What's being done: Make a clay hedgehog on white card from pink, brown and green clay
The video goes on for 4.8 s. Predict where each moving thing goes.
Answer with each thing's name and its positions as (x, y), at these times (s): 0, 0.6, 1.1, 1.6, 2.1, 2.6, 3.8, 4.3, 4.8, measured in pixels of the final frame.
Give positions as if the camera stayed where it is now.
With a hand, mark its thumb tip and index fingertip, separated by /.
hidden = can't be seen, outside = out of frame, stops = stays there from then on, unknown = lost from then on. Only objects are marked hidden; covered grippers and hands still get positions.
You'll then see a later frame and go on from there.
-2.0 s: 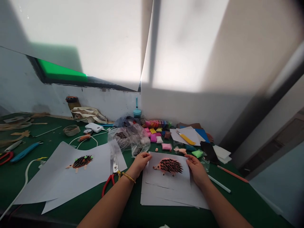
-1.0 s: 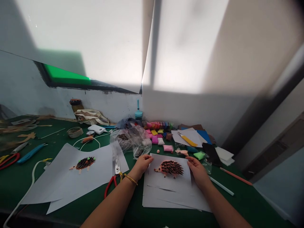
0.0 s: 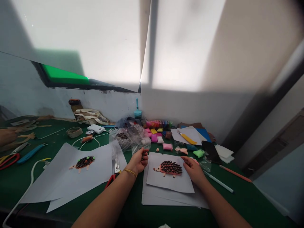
small pink clay lump: (196, 161) (196, 161) (196, 161) (195, 162) (195, 162) (188, 156) hidden hidden (184, 161)
left hand: (145, 148)/(147, 150) (126, 130)/(126, 130) (135, 138)/(132, 140) (160, 161)/(161, 156) (158, 161)/(159, 157) (163, 166)/(163, 160) (165, 149)/(162, 147) (162, 151)/(162, 151) (161, 151)/(163, 149)
right hand: (183, 164)/(181, 157) (184, 164)/(180, 158) (184, 164)/(180, 157) (190, 161)/(186, 153) (196, 163)/(195, 159) (192, 158)/(189, 155) (170, 150)/(173, 150) (177, 151)/(177, 150) (200, 151)/(199, 146)

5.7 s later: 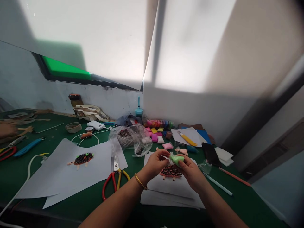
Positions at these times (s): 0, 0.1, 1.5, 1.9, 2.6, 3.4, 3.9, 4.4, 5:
light green clay packet: (178, 159) (178, 159) (181, 150) (181, 150) (179, 154) (193, 156) stops
small pink clay lump: (185, 163) (185, 163) (185, 163) (185, 163) (185, 163) (185, 163) (177, 154) (172, 158) (182, 158)
left hand: (170, 161)/(170, 156) (170, 161)/(169, 157) (177, 154)/(174, 152) (176, 151)/(175, 150) (174, 151)/(174, 149) (156, 154)/(157, 149) (171, 156)/(169, 158) (170, 154)/(169, 163) (159, 148)/(162, 155)
right hand: (180, 160)/(176, 156) (180, 160)/(176, 156) (180, 153)/(179, 149) (176, 151)/(179, 150) (174, 154)/(173, 150) (191, 157)/(189, 154) (181, 156)/(177, 153) (174, 160)/(171, 158) (181, 157)/(178, 152)

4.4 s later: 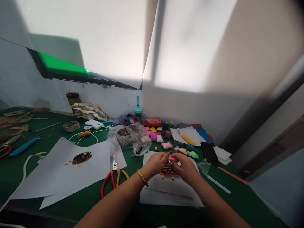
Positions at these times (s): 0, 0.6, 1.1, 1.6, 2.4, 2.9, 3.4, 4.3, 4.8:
small pink clay lump: (171, 158) (181, 158) hidden hidden hidden hidden hidden hidden hidden
small green clay piece: hidden (159, 152) (164, 155) (167, 156) hidden hidden hidden hidden hidden
left hand: (169, 153)/(169, 162) (159, 148)/(161, 154) (166, 151)/(166, 163) (169, 156)/(168, 160) (158, 158)/(157, 160) (154, 161)/(154, 161) (170, 155)/(171, 158) (173, 161)/(175, 161) (167, 156)/(174, 148)
right hand: (173, 160)/(170, 158) (180, 156)/(177, 151) (167, 158)/(166, 159) (170, 158)/(167, 159) (173, 156)/(173, 159) (173, 158)/(173, 158) (171, 157)/(169, 159) (173, 162)/(169, 150) (159, 191)/(151, 156)

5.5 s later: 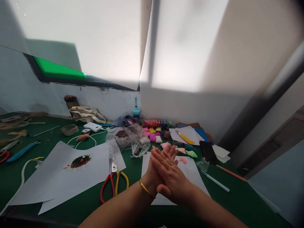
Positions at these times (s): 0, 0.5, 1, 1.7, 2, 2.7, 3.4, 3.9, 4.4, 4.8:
tiny green clay ball: hidden hidden hidden (163, 173) (171, 168) (162, 167) (161, 166) hidden hidden hidden
right hand: (159, 187)/(153, 154) (158, 183)/(153, 155) (165, 176)/(158, 153) (165, 175)/(161, 172) (170, 168)/(172, 168) (164, 166)/(161, 167) (164, 165)/(160, 166) (161, 168)/(158, 169) stops

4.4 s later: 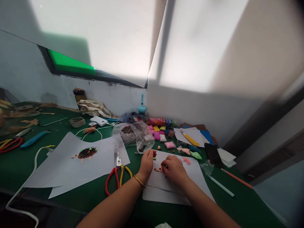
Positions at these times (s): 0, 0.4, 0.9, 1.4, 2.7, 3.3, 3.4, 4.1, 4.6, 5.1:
left hand: (153, 151)/(156, 153) (153, 151)/(156, 153) (153, 151)/(156, 153) (153, 151)/(156, 153) (154, 151)/(157, 154) (164, 166)/(164, 166) stops
right hand: (164, 166)/(162, 166) (166, 164)/(163, 165) (167, 163)/(165, 164) (167, 164)/(164, 165) (167, 165)/(163, 166) (168, 165)/(167, 166) stops

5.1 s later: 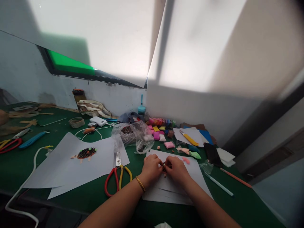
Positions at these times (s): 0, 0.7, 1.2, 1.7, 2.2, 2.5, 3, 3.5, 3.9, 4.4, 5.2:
right hand: (167, 166)/(166, 166) (171, 162)/(167, 163) (184, 162)/(181, 159) (185, 162)/(182, 159) (184, 162)/(181, 159) (183, 163)/(180, 159) (183, 163)/(180, 160) (183, 163)/(180, 160) (183, 163)/(180, 160) (183, 163)/(180, 159) (170, 169)/(165, 166)

